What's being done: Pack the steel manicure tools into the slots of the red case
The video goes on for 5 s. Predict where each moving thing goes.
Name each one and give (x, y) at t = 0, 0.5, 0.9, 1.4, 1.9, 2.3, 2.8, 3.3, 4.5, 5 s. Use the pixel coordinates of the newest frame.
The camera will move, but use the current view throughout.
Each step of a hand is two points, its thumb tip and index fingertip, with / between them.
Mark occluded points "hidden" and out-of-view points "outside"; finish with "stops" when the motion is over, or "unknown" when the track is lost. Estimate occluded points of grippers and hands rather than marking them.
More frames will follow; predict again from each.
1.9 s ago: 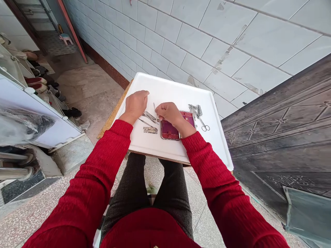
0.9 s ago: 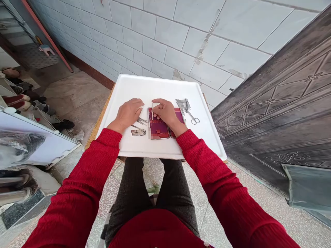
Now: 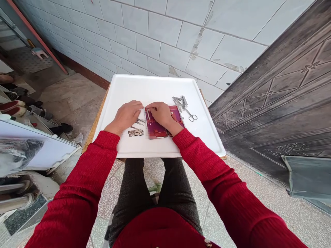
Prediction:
thin steel cuticle pusher: (134, 127) (134, 127) (134, 127) (134, 127) (139, 119) (143, 111) (152, 110) (150, 113) (150, 117) hidden
left hand: (138, 111)/(146, 111) (132, 106)/(138, 105) (120, 98)/(127, 97) (118, 97)/(124, 95) (121, 99)/(127, 99) (123, 100)/(129, 99) (127, 103)/(134, 102) (128, 104)/(135, 102) (125, 102)/(132, 100) (119, 98)/(126, 96)
right hand: (152, 108)/(145, 110) (152, 109)/(146, 111) (152, 111)/(145, 112) (133, 125)/(134, 128) unknown

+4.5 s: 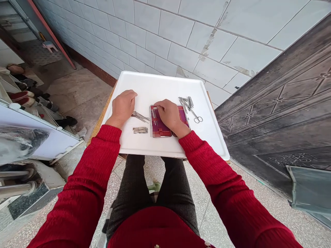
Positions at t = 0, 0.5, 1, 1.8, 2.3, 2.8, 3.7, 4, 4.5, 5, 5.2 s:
flat steel manicure tool: hidden hidden hidden hidden hidden hidden hidden hidden (137, 114) (155, 109) (156, 109)
left hand: (132, 98)/(139, 98) (126, 94)/(133, 93) (126, 93)/(132, 92) (128, 94)/(133, 93) (128, 93)/(134, 93) (126, 95)/(133, 94) (128, 96)/(135, 93) (128, 96)/(135, 93) (127, 96)/(134, 92) (133, 99)/(140, 97) (138, 102)/(144, 100)
right hand: (161, 107)/(153, 107) (153, 111)/(148, 112) (143, 117)/(142, 120) (147, 112)/(144, 115) (158, 105)/(157, 109) (146, 117)/(144, 120) unknown

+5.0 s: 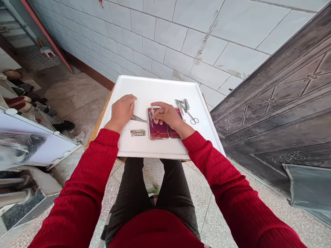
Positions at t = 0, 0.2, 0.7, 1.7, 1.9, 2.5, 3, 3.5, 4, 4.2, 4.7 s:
left hand: (130, 103)/(137, 100) (136, 105)/(141, 104) (149, 107)/(148, 111) (153, 105)/(151, 105) (152, 105)/(150, 106) (146, 110)/(148, 110) (143, 106)/(145, 107) (141, 104)/(143, 106) (137, 103)/(139, 104) (135, 103)/(138, 106) (132, 102)/(136, 105)
right hand: (151, 118)/(150, 107) (153, 116)/(153, 107) (153, 114)/(152, 110) (145, 111)/(149, 114) (148, 109)/(154, 110) (154, 109)/(153, 103) (162, 107)/(154, 106) (161, 110)/(152, 111) (161, 111)/(152, 111) (158, 112)/(152, 111) (133, 128)/(135, 128)

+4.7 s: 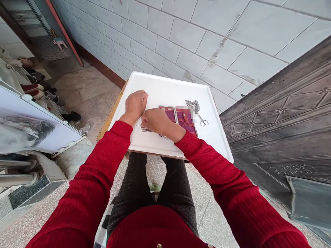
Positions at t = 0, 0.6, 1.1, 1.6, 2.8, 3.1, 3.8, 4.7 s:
thin steel ear pick: hidden hidden (158, 110) (170, 108) hidden hidden (156, 106) (170, 107)
left hand: (145, 97)/(147, 100) (143, 95)/(146, 99) (143, 96)/(147, 98) (150, 102)/(153, 104) (143, 96)/(146, 98) (144, 96)/(147, 99) (145, 96)/(148, 99) (154, 104)/(156, 106)
right hand: (144, 122)/(145, 123) (144, 122)/(144, 121) (158, 110)/(158, 110) (172, 108)/(169, 103) (159, 112)/(156, 115) (155, 111)/(153, 113) (159, 111)/(157, 112) (171, 110)/(166, 102)

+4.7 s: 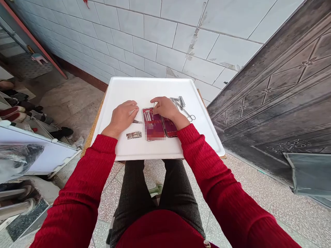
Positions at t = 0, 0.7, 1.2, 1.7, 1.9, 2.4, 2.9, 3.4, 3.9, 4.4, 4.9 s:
thin steel ear pick: (154, 110) (150, 113) (151, 116) (151, 116) stops
left hand: (137, 110)/(139, 111) (134, 109)/(137, 109) (133, 107)/(136, 108) (131, 106)/(135, 107) (131, 105)/(135, 107) (131, 106)/(135, 107) (131, 106)/(135, 107) (131, 106)/(135, 107) (122, 101)/(127, 101) (119, 99)/(124, 101) (119, 100)/(124, 102)
right hand: (155, 113)/(150, 104) (152, 113)/(147, 108) (153, 112)/(149, 115) (155, 110)/(153, 112) (152, 111)/(154, 114) (154, 112)/(151, 113) (156, 129)/(154, 122) (155, 120)/(155, 119) (159, 114)/(157, 115) (159, 113)/(158, 115) (139, 119)/(137, 124)

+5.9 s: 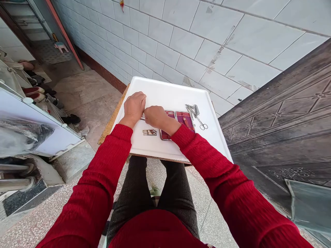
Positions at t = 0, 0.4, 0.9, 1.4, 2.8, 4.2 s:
slender steel nail cleaner: (145, 113) (146, 111) (172, 113) (169, 114) (169, 119) hidden
long pointed steel tool: (143, 119) (143, 119) (143, 119) (143, 119) (143, 119) (146, 113)
right hand: (148, 117)/(146, 118) (151, 115)/(149, 117) (172, 112)/(171, 105) (170, 111)/(170, 105) (172, 113)/(166, 113) (150, 115)/(149, 117)

